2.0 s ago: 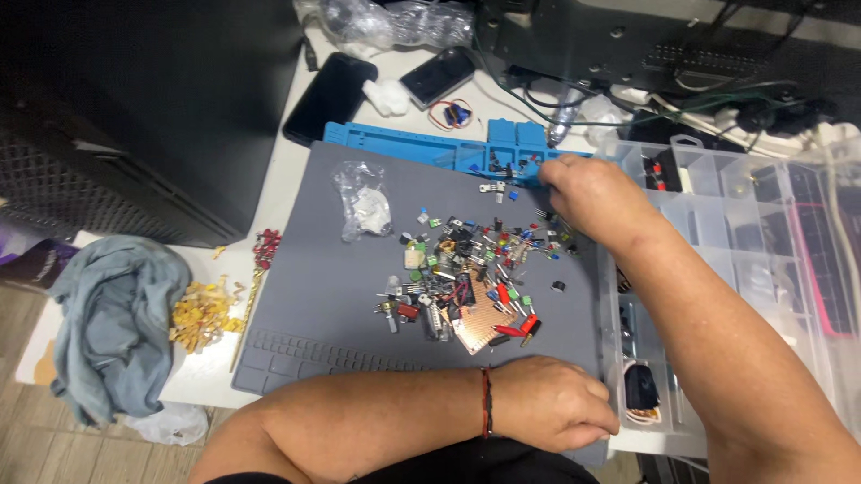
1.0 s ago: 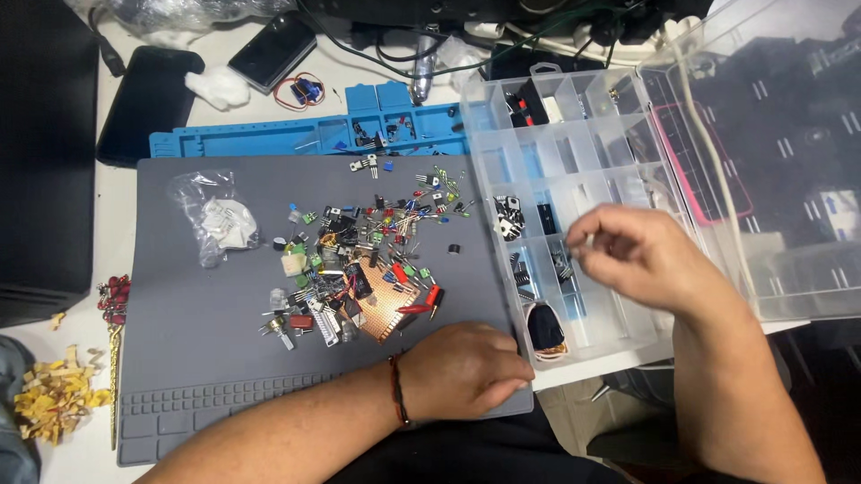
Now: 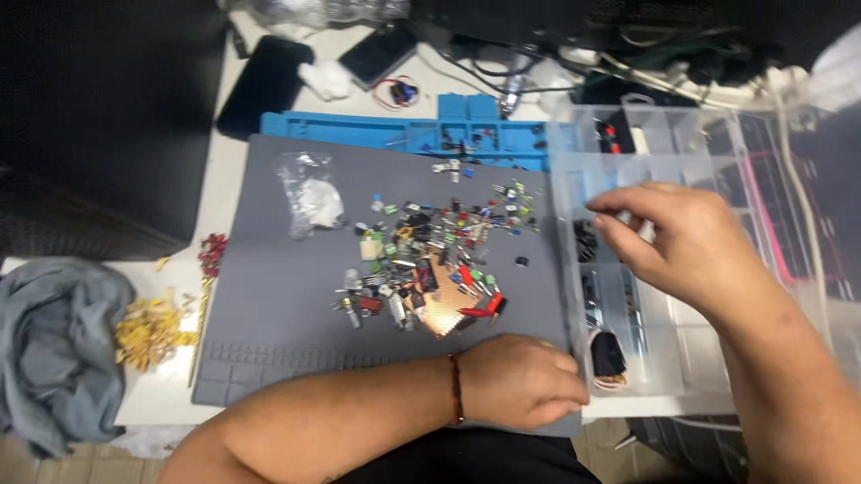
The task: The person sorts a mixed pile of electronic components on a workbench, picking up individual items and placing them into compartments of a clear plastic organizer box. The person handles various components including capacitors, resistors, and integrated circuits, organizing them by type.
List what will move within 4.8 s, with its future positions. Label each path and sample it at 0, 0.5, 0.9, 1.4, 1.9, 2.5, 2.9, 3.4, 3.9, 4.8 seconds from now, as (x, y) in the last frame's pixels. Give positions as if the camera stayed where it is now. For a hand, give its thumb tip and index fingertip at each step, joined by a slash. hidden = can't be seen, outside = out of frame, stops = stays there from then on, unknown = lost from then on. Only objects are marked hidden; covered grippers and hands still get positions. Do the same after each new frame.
bunch of metal-tab transistors: (448, 168) (441, 165) (453, 171) (454, 177) (474, 168) (653, 248) hidden hidden hidden hidden
small blue capacitor: (468, 172) (468, 172) (468, 172) (468, 172) (468, 172) (468, 172) (468, 172) (468, 172) (472, 186) (595, 165)
right hand: (602, 224)/(593, 211) (481, 174)/(442, 154) (474, 171)/(446, 165) (467, 187)/(453, 173) (484, 175)/(480, 169) (660, 265)/(656, 252) (636, 287)/(644, 275) (550, 219)/(547, 203) (480, 188)/(472, 183) (597, 173)/(599, 161)

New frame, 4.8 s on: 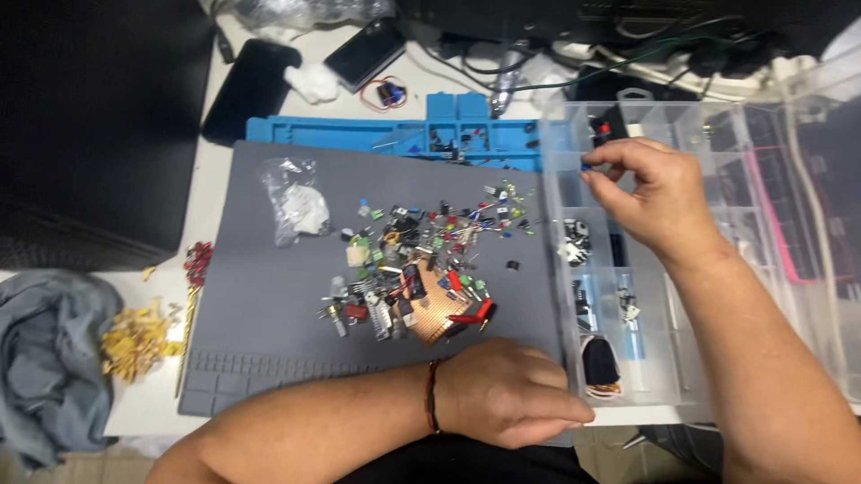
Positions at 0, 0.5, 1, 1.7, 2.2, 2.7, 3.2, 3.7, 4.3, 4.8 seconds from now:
small blue capacitor: (585, 167) (573, 202) stops
bunch of blue capacitors: hidden hidden hidden hidden hidden (486, 180) (494, 179) (494, 174) (493, 160) (495, 162)
left hand: (571, 419)/(588, 414) (461, 206)/(463, 202) (488, 232)/(488, 223) (476, 196)/(478, 195) (480, 176)/(479, 167) (486, 168)/(485, 157) (485, 172)/(481, 153) (488, 174)/(486, 159) (483, 166)/(483, 154) (477, 162)/(478, 149)
right hand: (588, 175)/(589, 162) (580, 177)/(582, 169) (583, 179)/(585, 169) (588, 176)/(588, 167) (554, 185)/(553, 164) (480, 199)/(484, 164) (490, 188)/(494, 165) (492, 186)/(511, 140) (490, 187)/(497, 151) (498, 187)/(505, 156)

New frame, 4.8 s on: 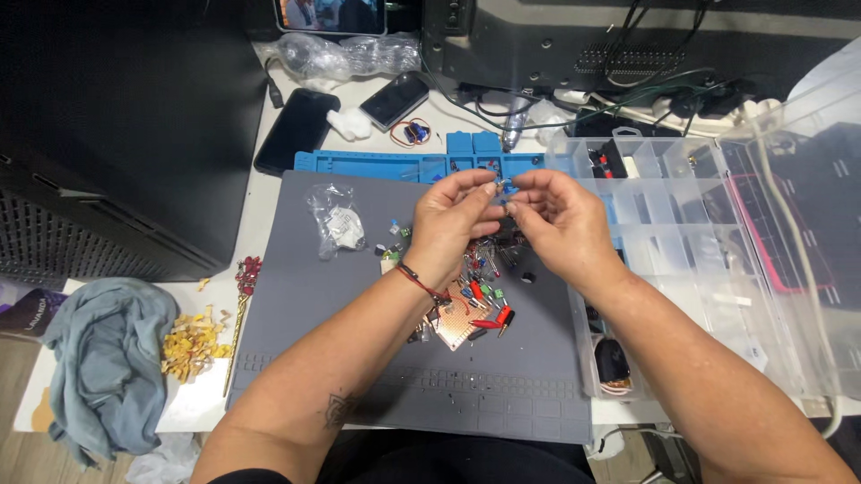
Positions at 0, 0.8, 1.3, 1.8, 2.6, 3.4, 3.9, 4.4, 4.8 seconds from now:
bunch of blue capacitors: (507, 187) (715, 347) (758, 346) (796, 347) (764, 309) hidden hidden hidden hidden
tiny wire-leaded component: (496, 186) (505, 196) (513, 206) (517, 209) (521, 221) (517, 213) (528, 216) (528, 217) hidden
left hand: (491, 187)/(492, 176) (498, 203)/(497, 192) (506, 213)/(507, 199) (505, 214)/(511, 205) (514, 226)/(514, 216) (509, 220)/(516, 202) (519, 226)/(525, 201) (525, 232)/(531, 200) (498, 236)/(507, 233)
right hand: (510, 208)/(516, 181) (716, 366)/(742, 357) (754, 364)/(783, 360) (794, 363)/(819, 364) (765, 326)/(784, 321) (575, 199)/(566, 187) (539, 225)/(533, 206) (532, 221)/(532, 209) (629, 206)/(626, 206)

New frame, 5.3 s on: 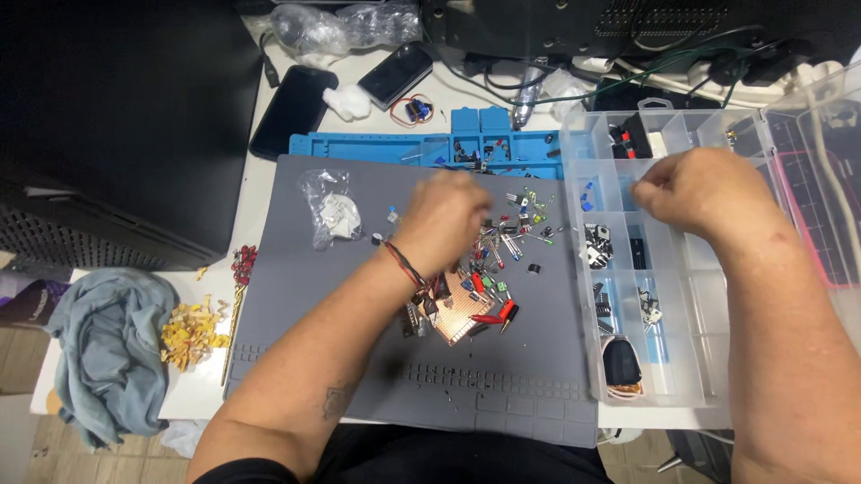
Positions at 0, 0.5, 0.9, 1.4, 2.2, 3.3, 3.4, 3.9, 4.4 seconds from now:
left hand: (479, 210)/(490, 207) (474, 237)/(489, 238) (511, 247)/(518, 252) (533, 209)/(540, 209) (465, 247)/(486, 254) (476, 238)/(481, 242) (482, 231)/(490, 231) (518, 218)/(516, 218) (521, 215)/(525, 202)
right hand: (640, 188)/(645, 193) (538, 222)/(538, 209) (545, 229)/(545, 222) (552, 211)/(549, 188) (604, 191)/(590, 180) (588, 178)/(584, 164) (578, 180)/(575, 168) (531, 230)/(529, 216) (535, 205)/(530, 198)

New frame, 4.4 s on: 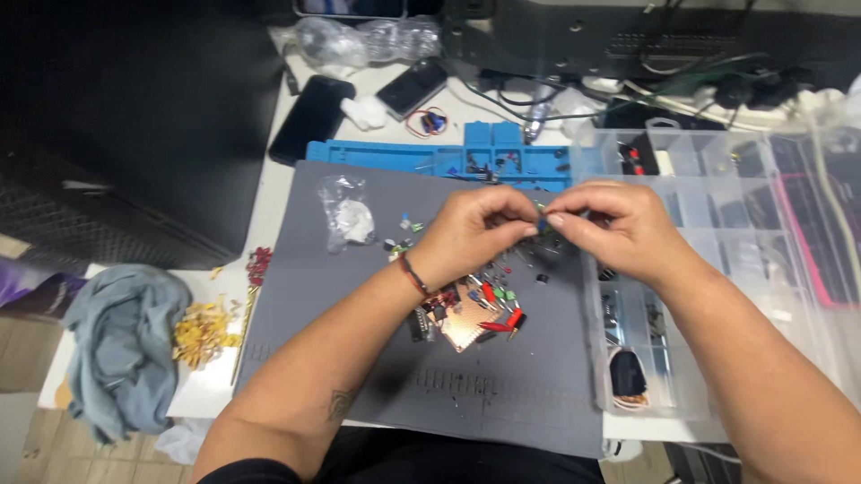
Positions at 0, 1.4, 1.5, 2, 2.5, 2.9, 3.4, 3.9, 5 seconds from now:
left hand: (535, 226)/(540, 214) (505, 242)/(524, 238) (502, 238)/(523, 236) (498, 235)/(517, 224) (497, 233)/(515, 222) (499, 235)/(515, 223) (507, 220)/(521, 218) (516, 195)/(531, 206) (493, 226)/(517, 226)
right hand: (550, 217)/(545, 210) (612, 203)/(603, 197) (611, 206)/(603, 196) (609, 214)/(604, 208) (600, 212)/(603, 207) (596, 207)/(597, 201) (644, 193)/(652, 205) (529, 239)/(514, 220) (685, 212)/(667, 200)

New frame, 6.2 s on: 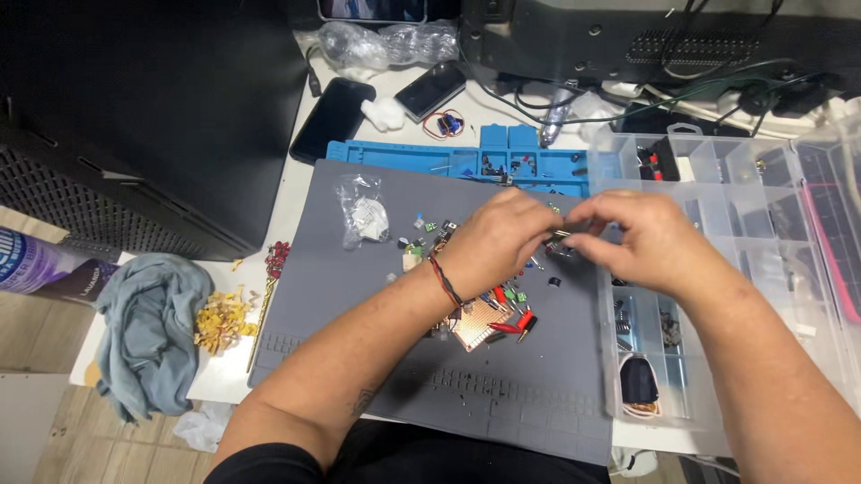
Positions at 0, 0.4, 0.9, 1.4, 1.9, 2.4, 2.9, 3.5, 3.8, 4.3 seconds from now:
small dark leaded component: (558, 235) (559, 218) hidden hidden hidden hidden hidden hidden hidden hidden
left hand: (546, 231)/(558, 230) (552, 222)/(558, 205) (480, 213)/(489, 220) (475, 235)/(499, 241) (489, 243)/(490, 251) (520, 239)/(525, 240) (545, 230)/(552, 227) (518, 255)/(521, 266) (514, 255)/(521, 267) (540, 236)/(548, 234)
right hand: (569, 244)/(570, 227) (573, 229)/(567, 222) (647, 215)/(641, 204) (634, 206)/(633, 204) (627, 208)/(633, 200) (569, 244)/(565, 218) (564, 241)/(562, 232) (622, 209)/(633, 219) (619, 200)/(626, 211) (562, 241)/(558, 224)

